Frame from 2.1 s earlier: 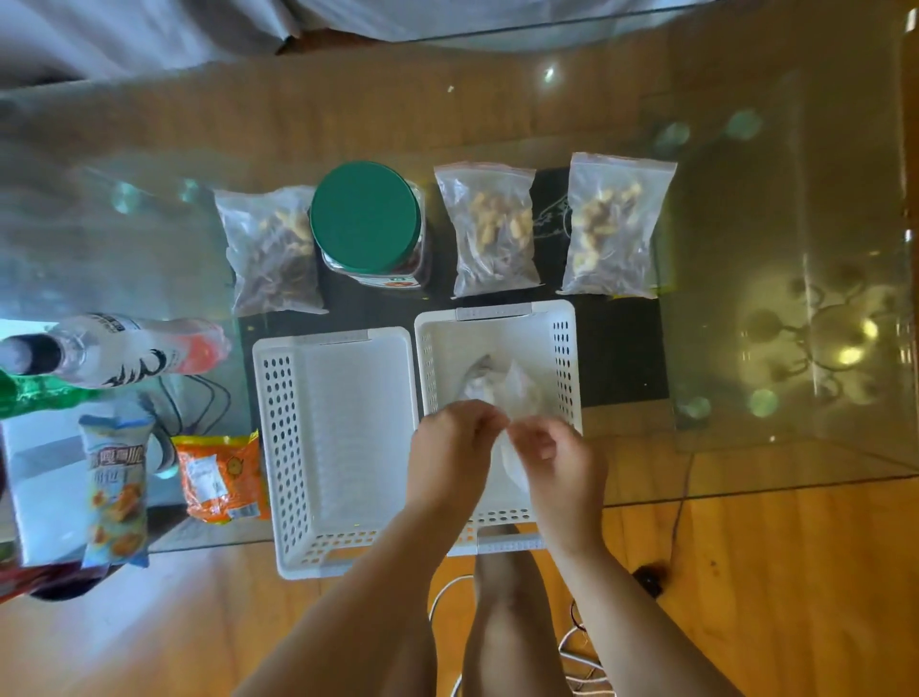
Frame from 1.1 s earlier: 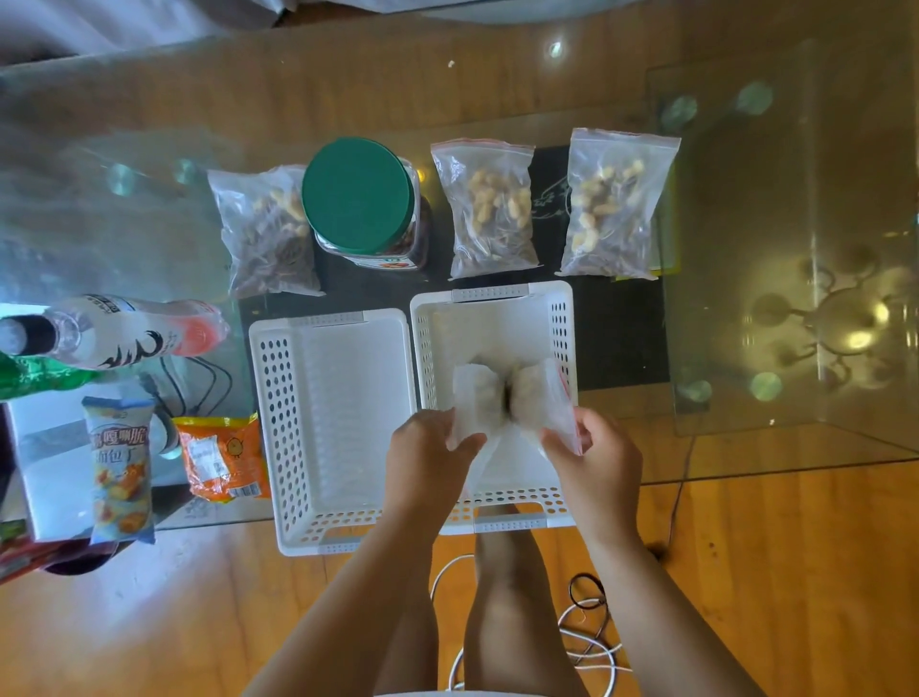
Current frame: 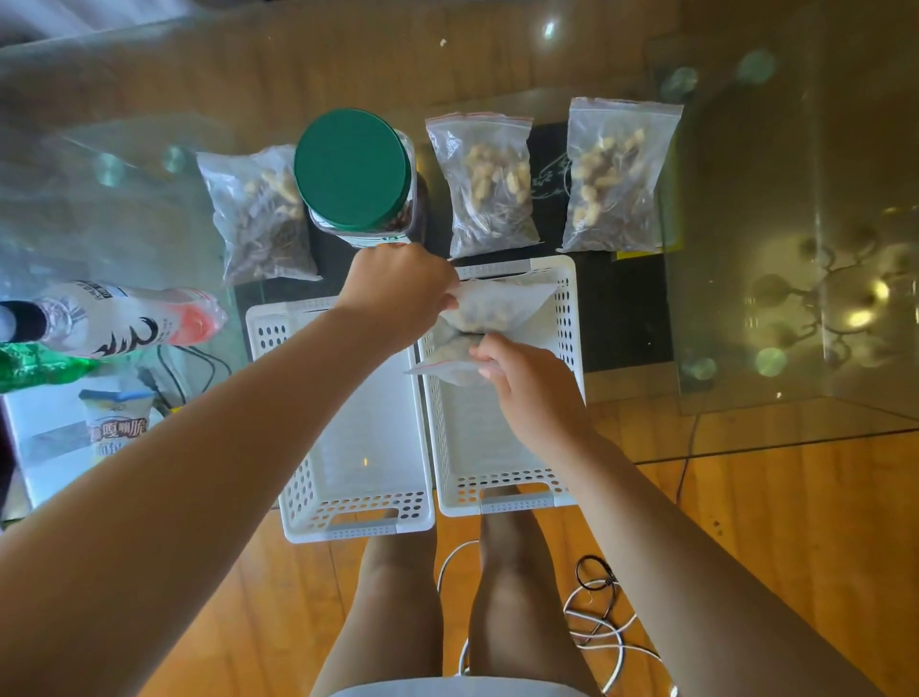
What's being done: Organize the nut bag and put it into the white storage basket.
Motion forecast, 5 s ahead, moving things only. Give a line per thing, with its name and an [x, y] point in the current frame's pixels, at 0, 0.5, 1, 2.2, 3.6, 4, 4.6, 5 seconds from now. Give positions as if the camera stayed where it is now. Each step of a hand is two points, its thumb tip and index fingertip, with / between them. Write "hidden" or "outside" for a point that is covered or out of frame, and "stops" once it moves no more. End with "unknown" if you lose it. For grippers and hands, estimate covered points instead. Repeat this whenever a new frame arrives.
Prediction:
clear zip bag of nuts: [484, 184] [484, 184] [484, 184] [537, 202] [547, 195] [638, 249] [522, 455] [513, 467]
clear zip bag of nuts: [617, 175] [617, 175] [617, 175] [632, 206] [657, 251] [736, 311] [577, 447] [464, 427]
left hand: [453, 287]/[449, 277] [444, 283]/[435, 287] [465, 263]/[474, 254] [544, 146]/[549, 155] [547, 142]/[527, 173] [654, 198]/[601, 232] [507, 474]/[519, 466] [486, 485]/[497, 486]
right hand: [484, 359]/[482, 362] [472, 346]/[466, 345] [491, 337]/[488, 323] [664, 168]/[653, 165] [712, 224]/[707, 223] [838, 292]/[832, 265] [634, 468]/[589, 438] [475, 433]/[463, 433]

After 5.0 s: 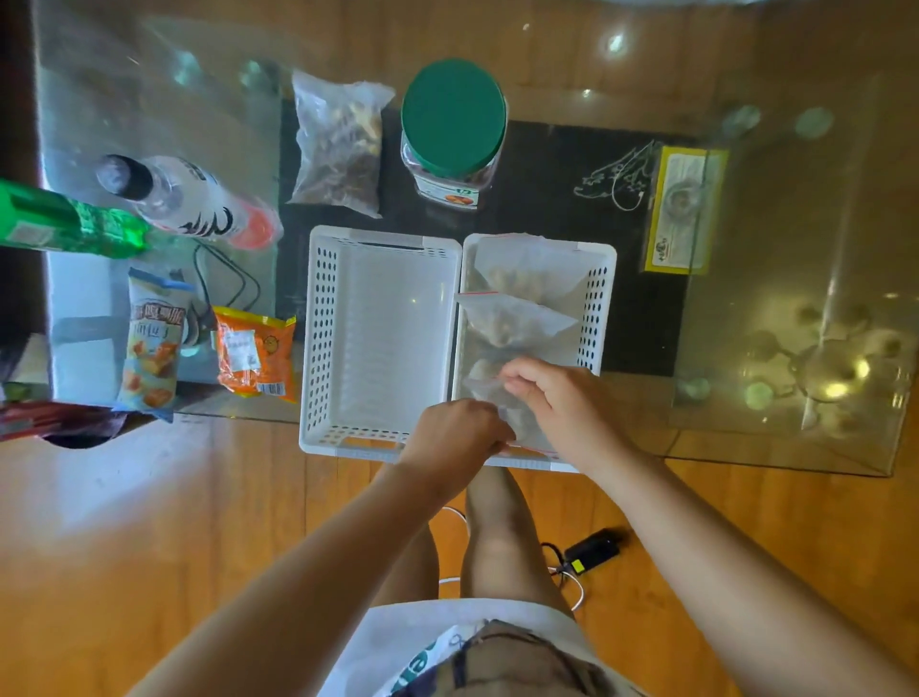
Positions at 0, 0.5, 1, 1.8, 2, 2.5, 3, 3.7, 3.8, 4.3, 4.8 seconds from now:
clear zip bag of nuts: [511, 319] [511, 319] [511, 319] [511, 319] [511, 319] [511, 319] [511, 319] [511, 319] [511, 319] [491, 313] [488, 313]
clear zip bag of nuts: [491, 378] [512, 374] [523, 378] [523, 378] [523, 378] [523, 378] [523, 378] [523, 378] hidden hidden hidden
clear zip bag of nuts: [339, 144] [339, 144] [339, 144] [339, 144] [339, 144] [339, 144] [303, 166] [752, 328] [722, 356] [707, 388] [733, 392]
left hand: [500, 432]/[508, 437] [485, 391]/[482, 390] [422, 331]/[452, 341] [350, 311]/[355, 294] [292, 312]/[288, 292] [328, 318]/[335, 294] [323, 313]/[336, 295] [553, 335]/[572, 278] [608, 368]/[626, 320] [573, 392]/[573, 361] [570, 391]/[567, 354]
right hand: [507, 380]/[495, 379] [511, 387]/[512, 365] [574, 378]/[582, 349] [574, 282]/[565, 247] [386, 190]/[360, 170] [319, 105]/[328, 65] [304, 146]/[316, 157] [735, 334]/[744, 331] [716, 359]/[717, 363] [724, 390]/[722, 392] [720, 393]/[724, 417]

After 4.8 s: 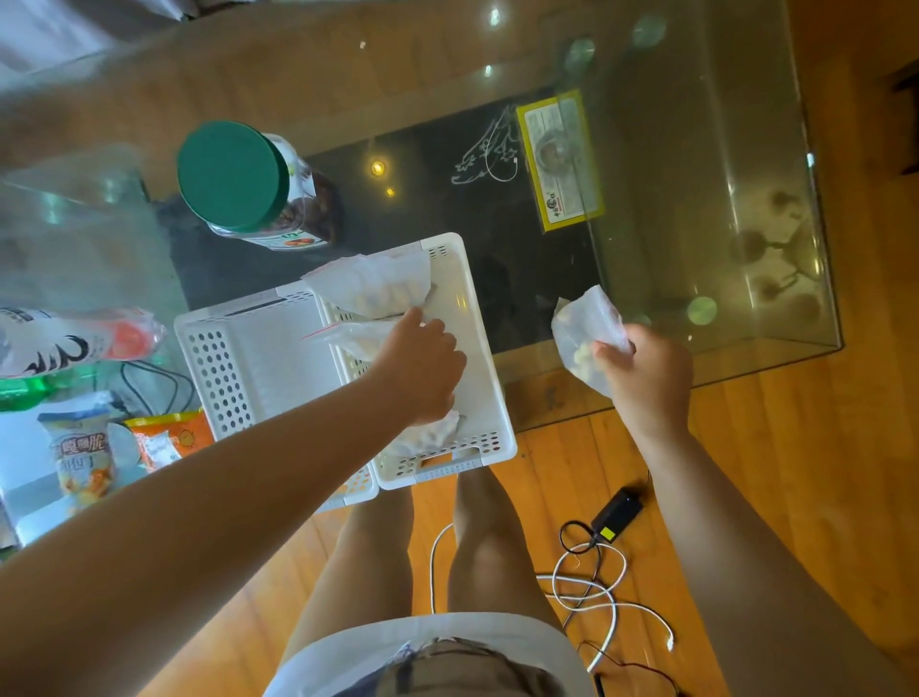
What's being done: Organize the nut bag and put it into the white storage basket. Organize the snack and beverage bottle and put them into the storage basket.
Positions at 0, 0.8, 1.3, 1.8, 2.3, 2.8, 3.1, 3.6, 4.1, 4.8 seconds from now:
clear zip bag of nuts: [359, 339] [349, 342] [345, 345] [319, 342] [406, 340] [387, 336] stops
clear zip bag of nuts: hidden [435, 388] [432, 387] [417, 383] stops
clear zip bag of nuts: [589, 336] [454, 349] [454, 347] [465, 351] [448, 345] [449, 355] stops
blue snack packet: [83, 456] [83, 456] [83, 456] [83, 456] [83, 456] [83, 456] [83, 456] [83, 456] [76, 466] [63, 490]
orange snack packet: [169, 437] [169, 437] [169, 437] [169, 437] [169, 437] [169, 437] [169, 437] [169, 437] [174, 447] [194, 443]
left hand: [458, 387]/[449, 350] [417, 384]/[418, 361] [423, 385]/[414, 368] [431, 358]/[435, 318] [363, 352]/[410, 327] [342, 329]/[368, 289] [179, 443]/[197, 404] [65, 504]/[42, 490] [98, 489]/[100, 475] [115, 505]/[116, 492]
right hand: [599, 336]/[609, 359] [455, 351]/[473, 372] [460, 347]/[472, 372] [499, 342]/[496, 312] [461, 386]/[469, 316] [450, 361]/[460, 318] [301, 353]/[311, 333] [132, 457]/[152, 393] [176, 453]/[221, 416] [212, 451]/[243, 408]

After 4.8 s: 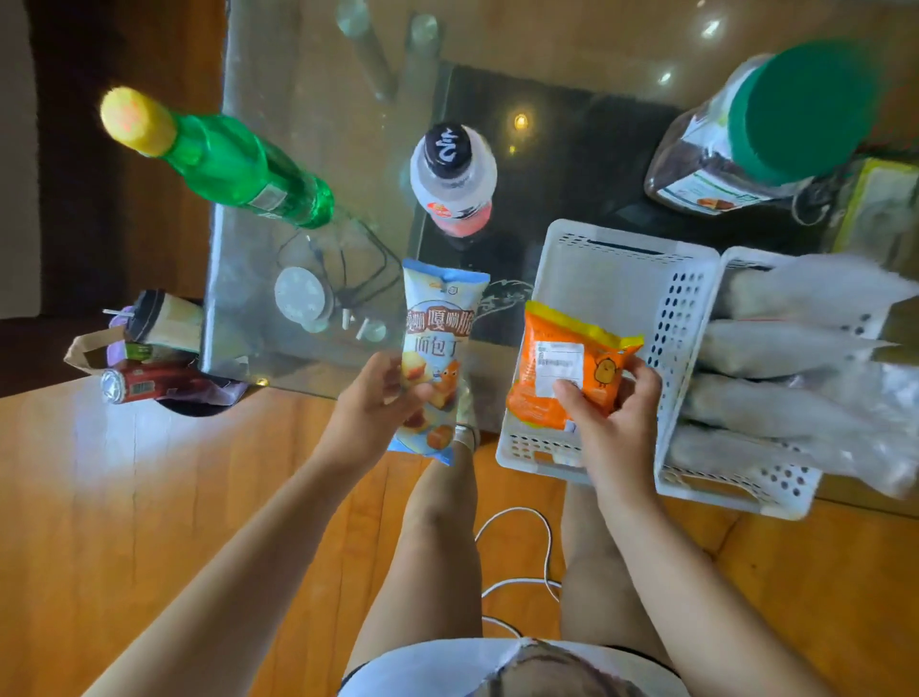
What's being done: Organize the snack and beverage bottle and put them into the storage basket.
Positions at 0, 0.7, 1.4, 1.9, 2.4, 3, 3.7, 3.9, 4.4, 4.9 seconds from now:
blue snack packet: [435, 359] [585, 325] [583, 321] [570, 329] [543, 334] stops
orange snack packet: [566, 371] [640, 357] [624, 360] [613, 359] [606, 370] stops
nut jar with green lid: [761, 132] [761, 132] [761, 132] [761, 132] [753, 128] [738, 136] [464, 360] [419, 379] [425, 376] [427, 388]
green soda bottle with yellow cap: [230, 164] [230, 164] [230, 164] [230, 164] [230, 164] [250, 178] [296, 208] [338, 231] [380, 260] [396, 272]
left hand: [430, 390]/[423, 373] [570, 366]/[538, 323] [563, 382]/[557, 337] [559, 384]/[560, 346] [392, 319]/[400, 296] [214, 102]/[188, 100] [263, 188]/[238, 156] [322, 226]/[307, 193] [377, 258]/[364, 224] [400, 269]/[390, 237]
right hand: [556, 383]/[608, 354] [621, 362]/[697, 329] [610, 399]/[629, 342] [595, 403]/[632, 345] [749, 167]/[840, 63] [723, 168]/[791, 35] [418, 414]/[504, 303] [385, 428]/[443, 332] [400, 420]/[443, 332] [385, 336]/[483, 270]

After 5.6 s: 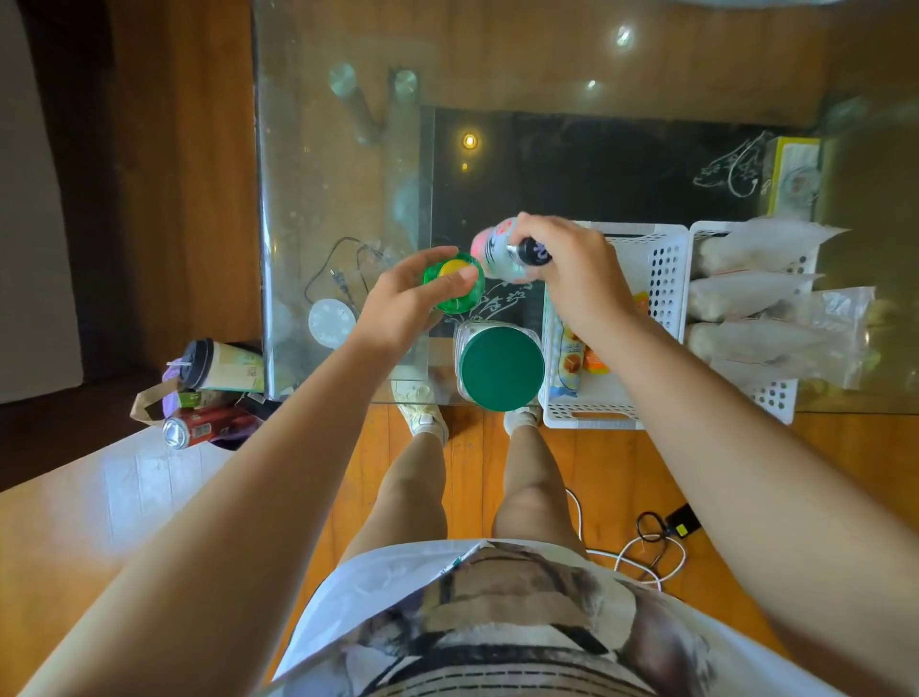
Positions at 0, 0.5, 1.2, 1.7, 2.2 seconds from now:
green soda bottle with yellow cap: [455, 282] [474, 282] stops
white and pink drink bottle with black cap: [508, 250] [524, 285] stops
left hand: [470, 273]/[461, 255] [493, 269]/[484, 249] [492, 361]/[478, 349] [486, 347]/[478, 341] [485, 343]/[448, 325]
right hand: [540, 267]/[513, 237] [535, 300]/[526, 265] [544, 298]/[527, 265] [541, 298]/[525, 263] [537, 309]/[525, 247]

